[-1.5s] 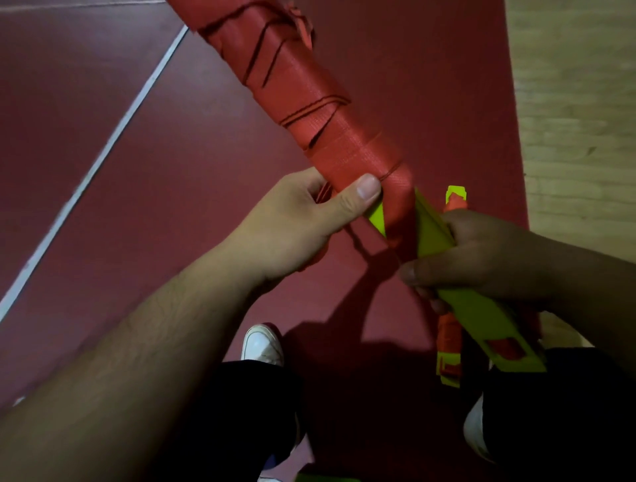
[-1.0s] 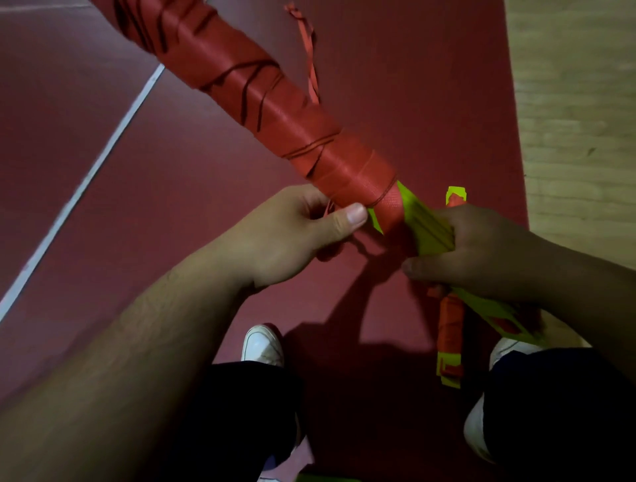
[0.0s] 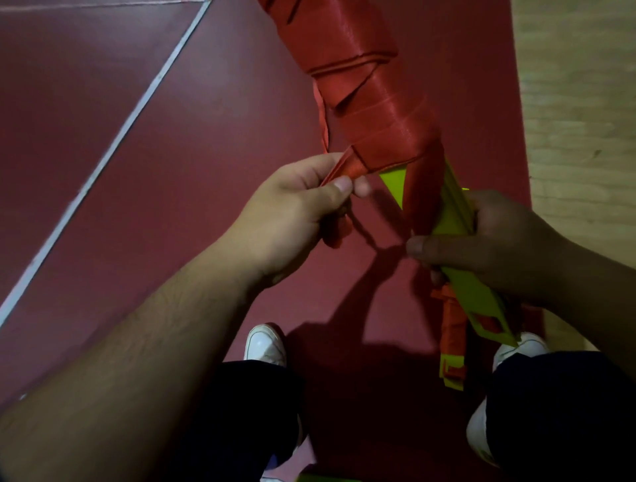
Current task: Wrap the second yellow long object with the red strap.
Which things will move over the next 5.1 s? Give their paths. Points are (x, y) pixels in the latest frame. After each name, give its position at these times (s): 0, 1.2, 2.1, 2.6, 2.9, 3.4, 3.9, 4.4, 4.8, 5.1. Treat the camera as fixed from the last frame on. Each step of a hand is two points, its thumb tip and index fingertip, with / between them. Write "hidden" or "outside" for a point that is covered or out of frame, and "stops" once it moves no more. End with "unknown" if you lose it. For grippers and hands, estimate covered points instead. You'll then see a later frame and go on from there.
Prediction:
bundle of yellow slats wrapped in red: (383, 119) (328, 126) (331, 122) (301, 138) (321, 111) (324, 81) (305, 82) (333, 71) (341, 58) (352, 51)
red strap: (344, 167) (343, 161) (340, 157) (327, 174) (335, 160) (343, 163) (332, 140) (339, 162) (348, 153) (350, 156)
left hand: (351, 185)/(371, 194) (370, 140)/(347, 212) (369, 134)/(357, 196) (378, 152)/(365, 194) (391, 143)/(379, 180) (343, 166)/(348, 192) (376, 108)/(369, 167) (376, 175)/(365, 188) (341, 159)/(367, 164) (332, 157)/(357, 185)
right hand: (406, 244)/(418, 239) (395, 256)/(414, 238) (402, 250)/(418, 239) (384, 254)/(402, 224) (396, 253)/(404, 242) (407, 234)/(415, 224) (383, 245)/(392, 209) (410, 242)/(409, 223) (407, 232)/(411, 220) (409, 223)/(422, 213)

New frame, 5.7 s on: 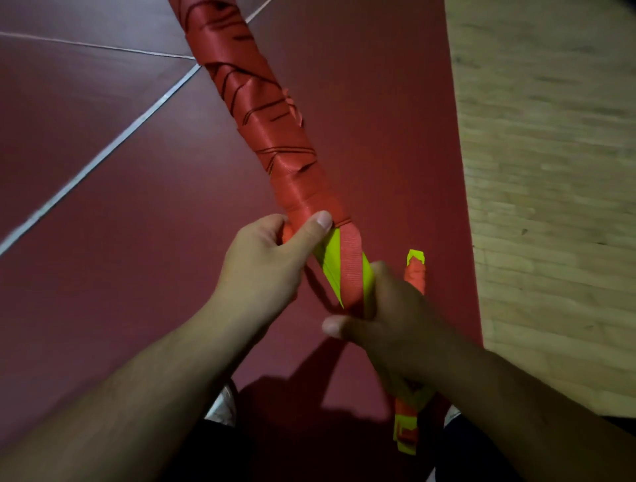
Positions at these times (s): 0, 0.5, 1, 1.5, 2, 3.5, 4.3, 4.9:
bundle of yellow slats wrapped in red: (293, 174) (391, 256) (439, 276) (444, 268) (424, 255) (460, 255) (428, 261) (421, 254)
red strap: (290, 231) (339, 302) (369, 340) (367, 338) (340, 293) (364, 314) (361, 336) (359, 322)
left hand: (328, 208)/(303, 251) (377, 320)/(342, 321) (402, 366)/(371, 364) (364, 325)/(347, 355) (430, 370)/(370, 340) (409, 353)/(364, 340) (356, 328)/(340, 356) (410, 352)/(357, 337)
right hand: (315, 322)/(353, 298) (401, 213)/(386, 234) (433, 221)/(413, 202) (439, 211)/(428, 204) (411, 198)/(416, 206) (511, 201)/(437, 178) (398, 231)/(403, 232) (410, 215)/(405, 210)

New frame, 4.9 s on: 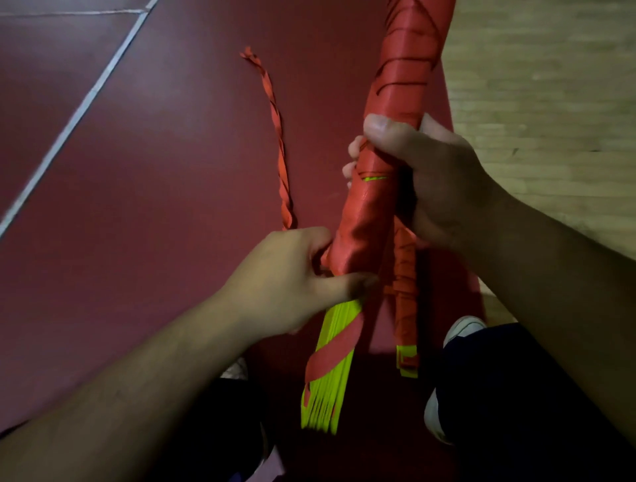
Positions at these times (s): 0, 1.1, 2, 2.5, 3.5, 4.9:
bundle of yellow slats wrapped in red: (378, 174) (374, 172) (373, 162) (387, 167) (388, 159) (390, 157)
red strap: (324, 258) (319, 256) (313, 251) (329, 267) (335, 259) (332, 261)
left hand: (377, 278)/(327, 274) (368, 272)/(329, 271) (369, 274)/(312, 270) (385, 290)/(368, 281) (383, 285)/(327, 275) (382, 287)/(330, 282)
right hand: (357, 129)/(358, 129) (352, 120)/(358, 140) (343, 151)/(369, 135) (370, 123)/(358, 116) (354, 125)/(378, 112) (367, 126)/(380, 118)

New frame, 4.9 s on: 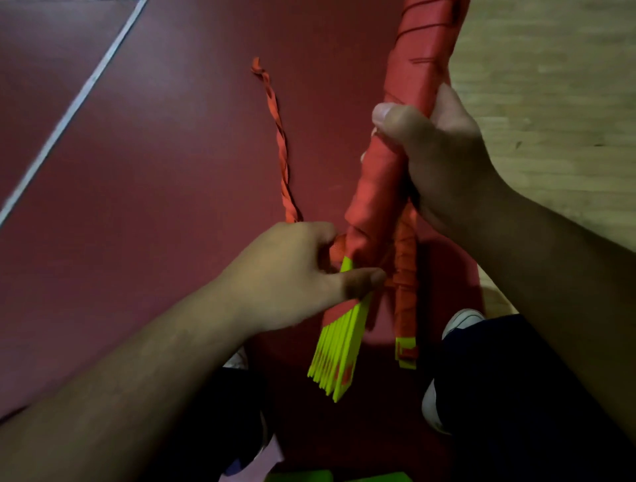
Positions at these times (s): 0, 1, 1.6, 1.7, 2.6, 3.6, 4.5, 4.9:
bundle of yellow slats wrapped in red: (396, 144) (397, 150) (397, 157) (403, 164) (401, 148) (396, 162) (399, 148) (388, 149)
red strap: (336, 248) (332, 262) (341, 263) (344, 272) (341, 248) (337, 274) (337, 260) (327, 253)
left hand: (386, 274)/(332, 270) (369, 300)/(334, 276) (398, 298)/(368, 295) (399, 306)/(372, 305) (385, 284)/(326, 269) (385, 324)/(362, 296) (367, 269)/(346, 276) (373, 266)/(339, 266)
right hand: (373, 112)/(386, 104) (358, 131)/(372, 128) (389, 86)/(359, 98) (385, 94)/(359, 102) (361, 103)/(388, 108) (365, 119)/(362, 118) (373, 117)/(390, 118) (385, 102)/(383, 103)

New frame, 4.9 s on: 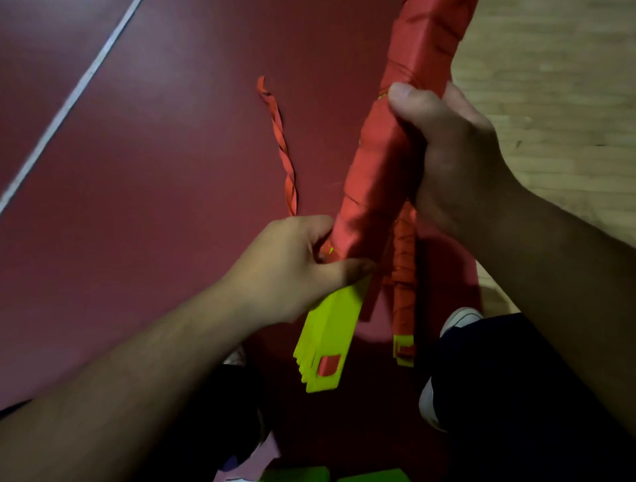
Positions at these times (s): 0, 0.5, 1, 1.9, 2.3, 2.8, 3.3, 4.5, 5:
bundle of yellow slats wrapped in red: (390, 144) (414, 151) (388, 152) (412, 150) (400, 146) (419, 149) (399, 159) (404, 146) (399, 152)
red strap: (326, 249) (337, 260) (322, 256) (347, 271) (337, 259) (336, 268) (345, 271) (322, 251) (330, 254)
left hand: (373, 263)/(338, 263) (358, 278)/(360, 271) (368, 281)/(316, 278) (340, 260)/(319, 293) (388, 286)/(328, 279) (383, 292)/(355, 300) (333, 273)/(312, 289) (381, 287)/(354, 280) (374, 273)/(326, 277)
right hand: (387, 97)/(385, 97) (395, 98)/(387, 101) (367, 126)/(374, 113) (388, 108)/(382, 107) (372, 95)/(390, 106) (403, 69)/(357, 73) (371, 139)/(368, 133) (417, 67)/(382, 79) (376, 102)/(384, 106)

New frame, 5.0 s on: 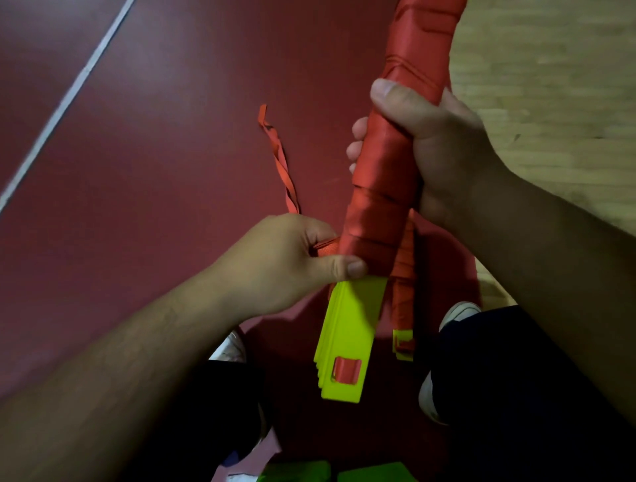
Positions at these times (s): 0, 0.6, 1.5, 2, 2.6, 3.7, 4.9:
bundle of yellow slats wrapped in red: (393, 144) (380, 146) (410, 133) (402, 140) (397, 136) (393, 138) (407, 135)
red strap: (325, 247) (325, 247) (340, 244) (331, 258) (330, 247) (324, 261) (331, 269)
left hand: (369, 266)/(322, 271) (377, 270)/(325, 266) (364, 252)/(350, 262) (325, 258)/(332, 272) (346, 262)/(326, 279) (370, 273)/(312, 287) (386, 296)/(364, 295)
right hand: (369, 94)/(377, 99) (355, 104)/(379, 104) (394, 83)/(380, 92) (382, 94)/(371, 88) (374, 102)/(375, 89) (367, 103)/(362, 91) (405, 65)/(373, 75)

